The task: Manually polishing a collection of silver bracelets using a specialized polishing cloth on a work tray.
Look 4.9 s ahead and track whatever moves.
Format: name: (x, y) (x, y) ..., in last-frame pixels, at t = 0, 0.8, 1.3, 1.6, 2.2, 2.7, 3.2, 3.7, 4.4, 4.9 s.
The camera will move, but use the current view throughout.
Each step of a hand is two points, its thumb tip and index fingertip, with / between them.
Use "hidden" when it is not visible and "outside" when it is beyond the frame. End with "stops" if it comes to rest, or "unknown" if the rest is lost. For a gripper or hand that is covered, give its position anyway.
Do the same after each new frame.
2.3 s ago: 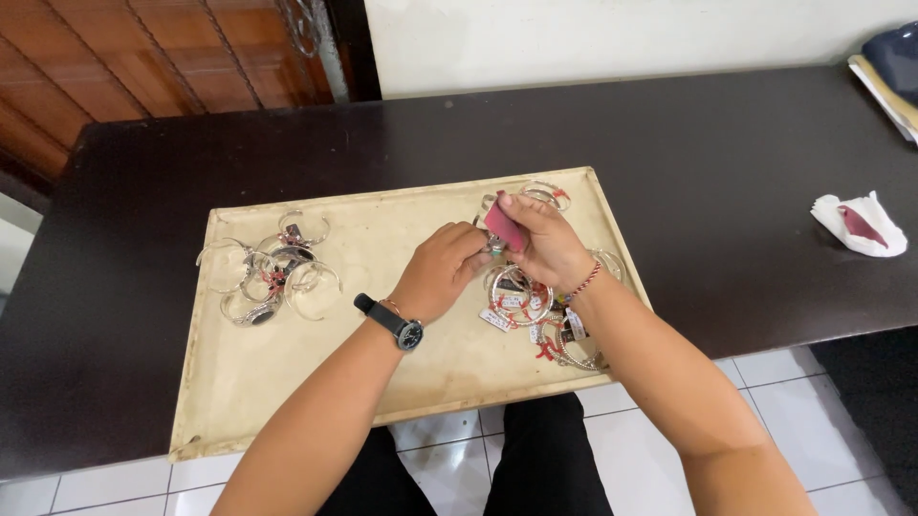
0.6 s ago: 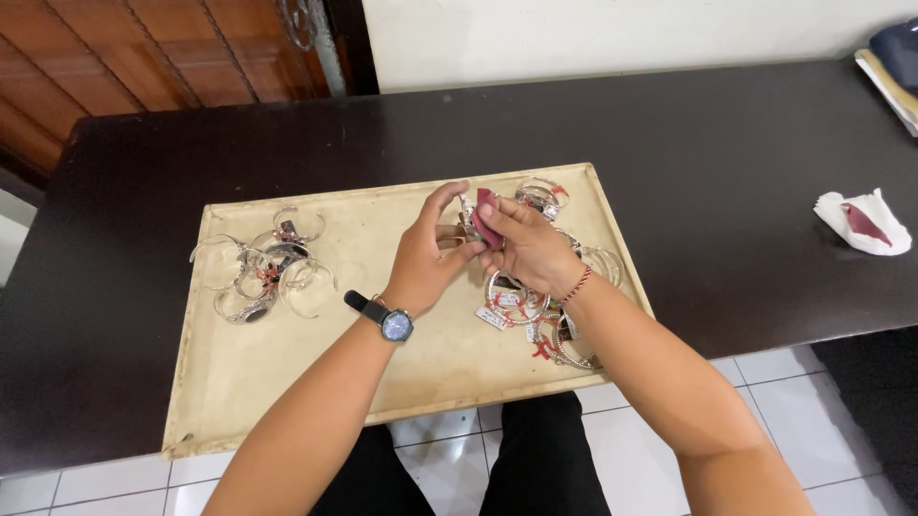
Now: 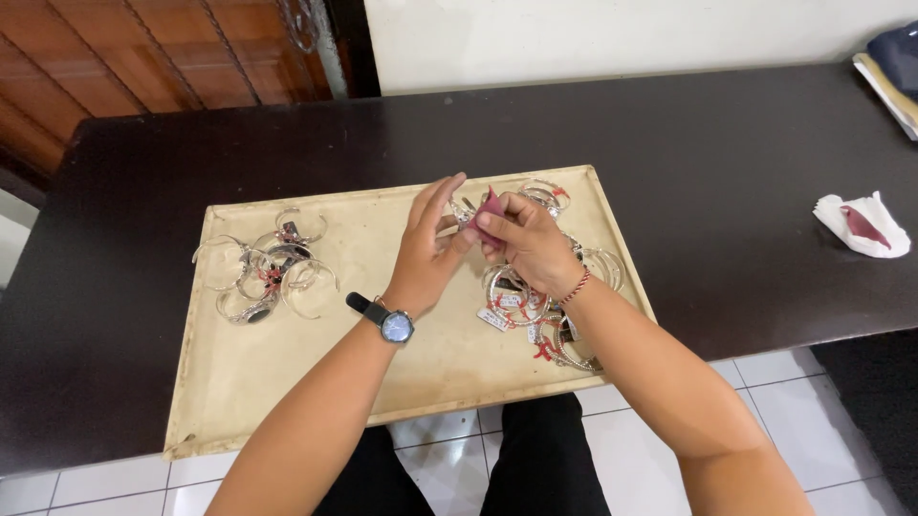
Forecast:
silver bracelet with green stone: (462, 216) (462, 221) (458, 224) (462, 228) (463, 225) (471, 240) (463, 228) (470, 233) (464, 218) (462, 217)
left hand: (475, 224)/(458, 173) (484, 242)/(459, 177) (488, 245)/(460, 174) (494, 253)/(475, 180) (490, 253)/(473, 180) (496, 260)/(490, 192) (489, 254)/(477, 184) (486, 253)/(461, 181) (477, 242)/(450, 177) (478, 244)/(451, 182)
right hand: (480, 217)/(488, 220) (475, 228)/(480, 227) (473, 232)/(480, 227) (469, 233)/(474, 235) (466, 232)/(472, 239) (476, 222)/(477, 237) (471, 230)/(471, 240) (477, 215)/(478, 224) (473, 228)/(479, 214) (471, 228)/(477, 200)

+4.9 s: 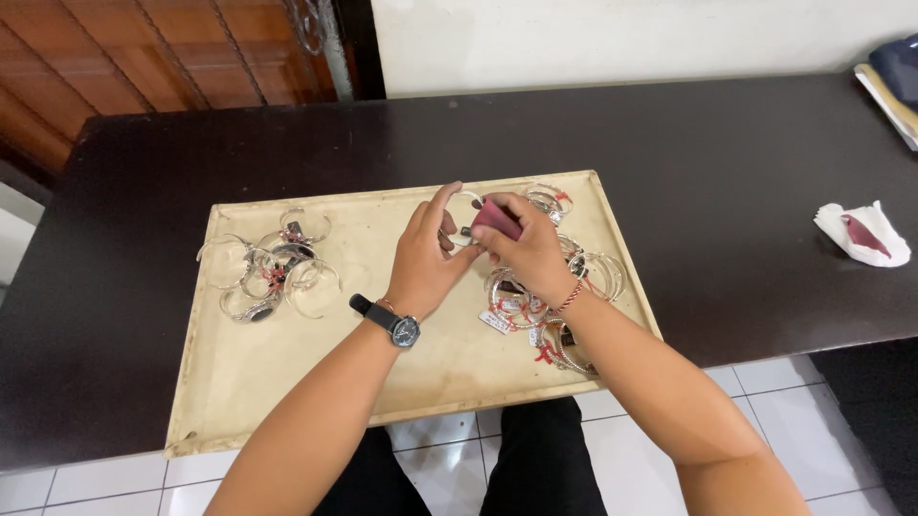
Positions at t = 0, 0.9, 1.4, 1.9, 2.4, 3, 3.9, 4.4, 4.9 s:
left hand: (481, 246)/(455, 184) (484, 246)/(457, 184) (483, 249)/(457, 184) (487, 248)/(457, 183) (488, 244)/(461, 184) (492, 256)/(485, 194) (488, 242)/(466, 188) stops
right hand: (474, 230)/(480, 203) (483, 220)/(484, 211) (475, 228)/(480, 219) (477, 226)/(480, 225) (478, 224)/(482, 228) (480, 218)/(480, 228) (475, 224)/(478, 230) (476, 221)/(479, 229) (483, 216)/(487, 224)

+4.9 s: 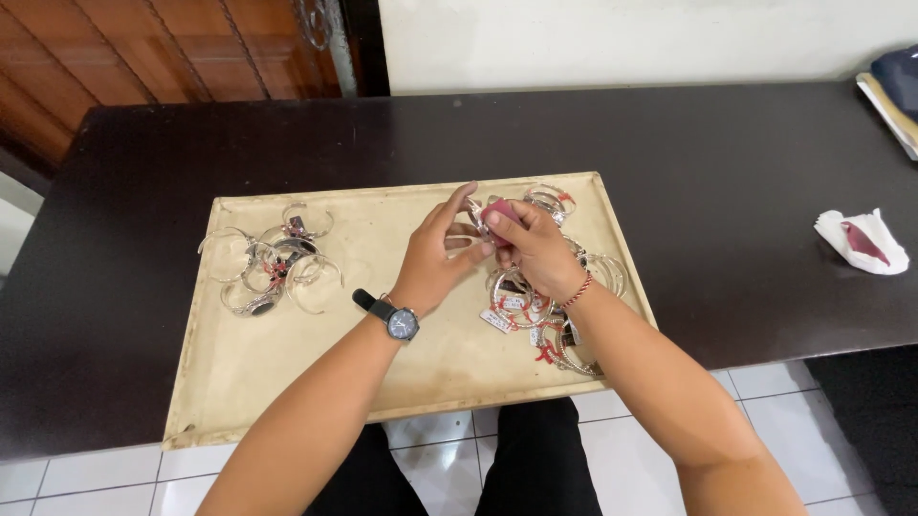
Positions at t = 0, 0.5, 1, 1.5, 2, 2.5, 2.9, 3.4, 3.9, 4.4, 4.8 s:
pink polishing cloth: (501, 215) (498, 218) (500, 214) (500, 217) (500, 221) (495, 230) (497, 233) (494, 231) (486, 240) (491, 236) (484, 229)
silver bracelet with green stone: (476, 218) (475, 219) (474, 219) (468, 215) (462, 216) (458, 218) (470, 223) (466, 225) (460, 238) (471, 244) (459, 238)
left hand: (496, 244)/(471, 184) (490, 241)/(467, 181) (487, 236)/(466, 178) (478, 229)/(458, 177) (463, 214)/(456, 177) (441, 208)/(462, 193) (456, 211)/(476, 211) (455, 211)/(468, 217) (448, 215)/(462, 232) (467, 226)/(476, 244) (460, 214)/(457, 234)
right hand: (488, 215)/(491, 223) (487, 217)/(492, 226) (488, 215)/(495, 225) (484, 222)/(490, 222) (481, 225)/(483, 224) (468, 236)/(473, 235) (476, 237)/(486, 250) (474, 238)/(481, 247) (464, 257)/(472, 253) (472, 236)/(487, 256) (469, 240)/(476, 242)

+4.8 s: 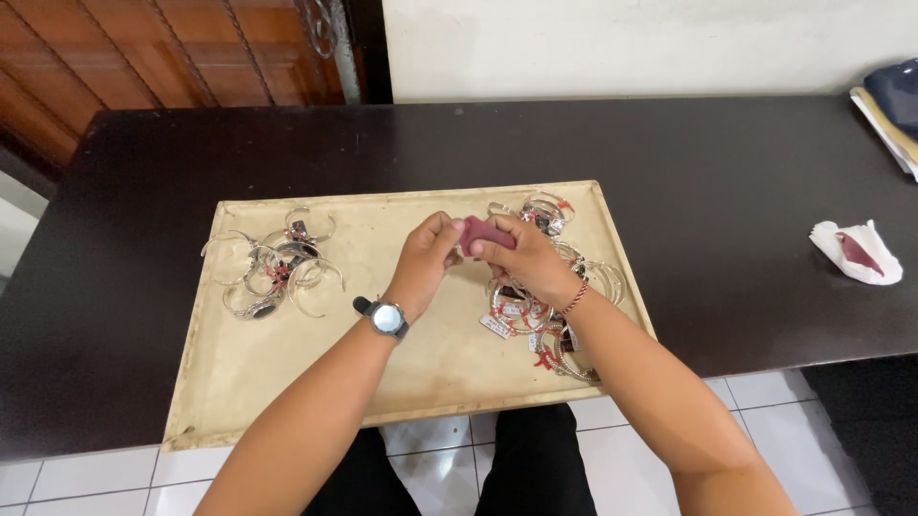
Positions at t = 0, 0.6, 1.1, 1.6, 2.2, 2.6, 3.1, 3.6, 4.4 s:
silver bracelet with green stone: (460, 244) (463, 243) (458, 236) (456, 230) (463, 231) (460, 222) stops
left hand: (461, 219)/(458, 239) (462, 221)/(460, 246) (447, 212)/(453, 229) (441, 208)/(449, 233) (455, 212)/(467, 203) (458, 214)/(459, 200) (463, 215)/(459, 197) (460, 214)/(457, 196) (455, 212)/(454, 197)

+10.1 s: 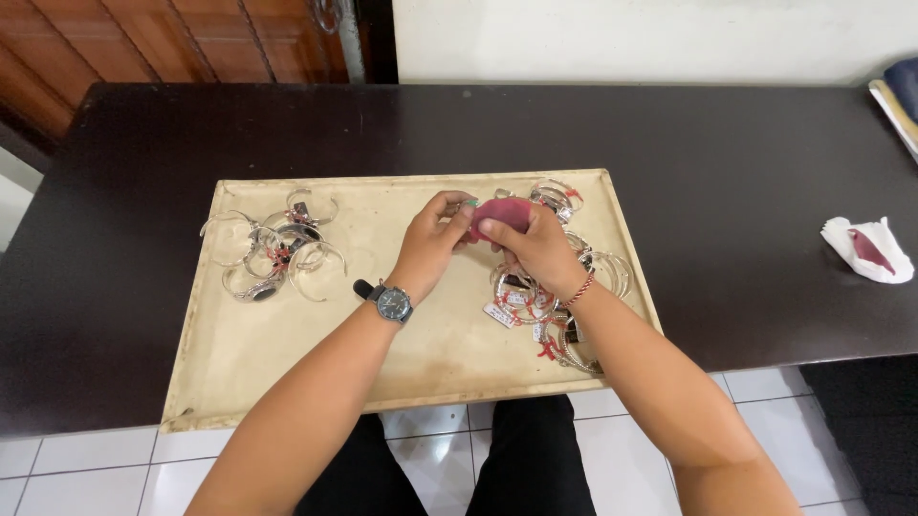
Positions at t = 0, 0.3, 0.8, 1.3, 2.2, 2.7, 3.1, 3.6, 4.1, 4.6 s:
pink polishing cloth: (501, 216) (502, 217) (501, 218) (503, 221) (514, 206) (504, 215) (504, 219) (507, 216) (508, 216) (516, 203)
left hand: (470, 204)/(473, 200) (467, 198)/(469, 194) (470, 203)/(473, 197) (464, 200)/(468, 196) (474, 208)/(474, 199) (471, 203)/(475, 192) (467, 201)/(469, 186) (475, 206)/(469, 183) (482, 214)/(472, 177) (494, 226)/(480, 183)
right hand: (482, 224)/(485, 222) (480, 231)/(485, 228) (482, 229)/(487, 228) (480, 234)/(488, 229) (499, 205)/(496, 226) (487, 217)/(487, 221) (479, 221)/(485, 222) (484, 217)/(487, 219) (487, 217)/(491, 218) (506, 197)/(505, 221)

